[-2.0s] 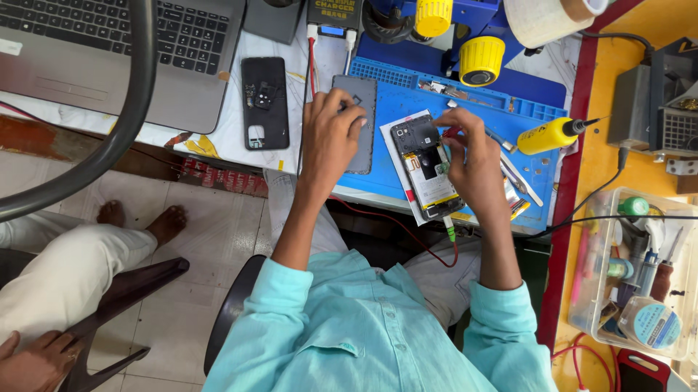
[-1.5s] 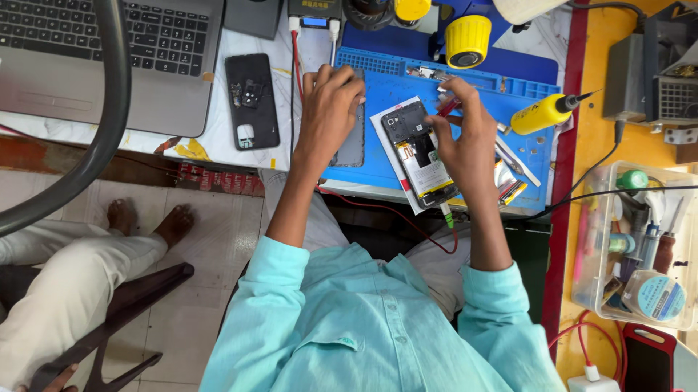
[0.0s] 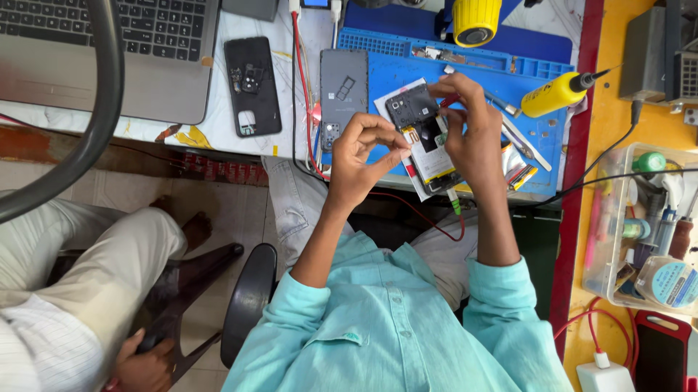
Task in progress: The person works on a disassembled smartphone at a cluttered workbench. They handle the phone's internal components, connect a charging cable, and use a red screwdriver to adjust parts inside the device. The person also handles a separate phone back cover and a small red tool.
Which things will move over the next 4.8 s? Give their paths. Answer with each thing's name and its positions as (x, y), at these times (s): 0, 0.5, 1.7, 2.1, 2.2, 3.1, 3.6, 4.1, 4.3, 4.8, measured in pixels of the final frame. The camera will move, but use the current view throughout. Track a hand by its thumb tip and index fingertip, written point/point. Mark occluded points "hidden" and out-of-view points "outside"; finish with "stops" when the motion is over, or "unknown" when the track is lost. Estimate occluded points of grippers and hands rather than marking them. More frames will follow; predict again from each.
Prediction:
red precision screwdriver: (448, 101) (471, 101) (512, 180) (501, 170) (499, 168) (476, 166) (477, 165) (502, 163) (506, 166) (517, 175)
left hand: (404, 154)/(390, 131) (411, 155)/(394, 132) (455, 171)/(449, 146) (445, 157)/(470, 142) (439, 158)/(467, 142) (378, 119)/(380, 101) (359, 90)/(354, 83) (363, 113)/(365, 105) (384, 104)/(387, 102) (429, 141)/(421, 133)
right hand: (446, 109)/(451, 79) (454, 102)/(494, 76) (491, 172)/(542, 167) (486, 165)/(527, 155) (485, 164)/(524, 155) (474, 164)/(491, 148) (467, 164)/(486, 141) (468, 157)/(489, 131) (468, 148)/(492, 123) (474, 150)/(503, 127)

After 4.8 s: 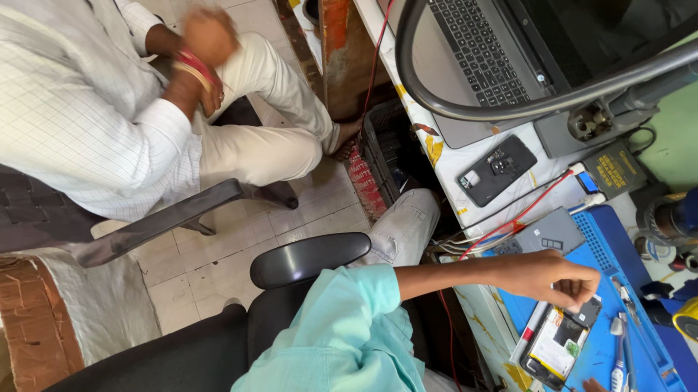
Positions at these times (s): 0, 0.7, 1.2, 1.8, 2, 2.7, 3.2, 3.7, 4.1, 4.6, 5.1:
red precision screwdriver: outside outside outside outside outside outside outside outside (604, 391) outside outside
left hand: (571, 309)/(572, 298) (561, 334)/(566, 307) (572, 350)/(587, 346) (558, 357)/(566, 353) (560, 359)/(567, 356) (563, 361)/(568, 359) (564, 365)/(569, 364) (571, 347)/(591, 362) (549, 330)/(572, 356) (561, 333)/(581, 338) (554, 342)/(571, 343)
right hand: (583, 351)/(635, 366) outside outside outside outside outside outside (604, 390)/outside (591, 376)/outside (587, 382)/outside (587, 382)/outside

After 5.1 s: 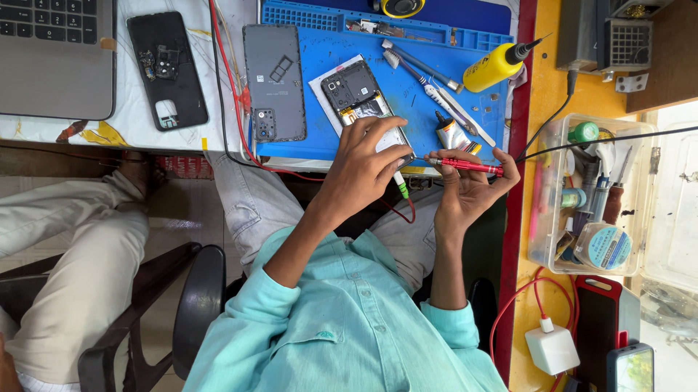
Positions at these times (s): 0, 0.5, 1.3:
red precision screwdriver: (464, 164) (462, 164) (429, 154)
left hand: (400, 166)/(408, 152) (399, 168)/(409, 158) (402, 180)/(394, 131)
right hand: (445, 160)/(492, 150) (442, 160)/(489, 150) (428, 158)/(436, 137)

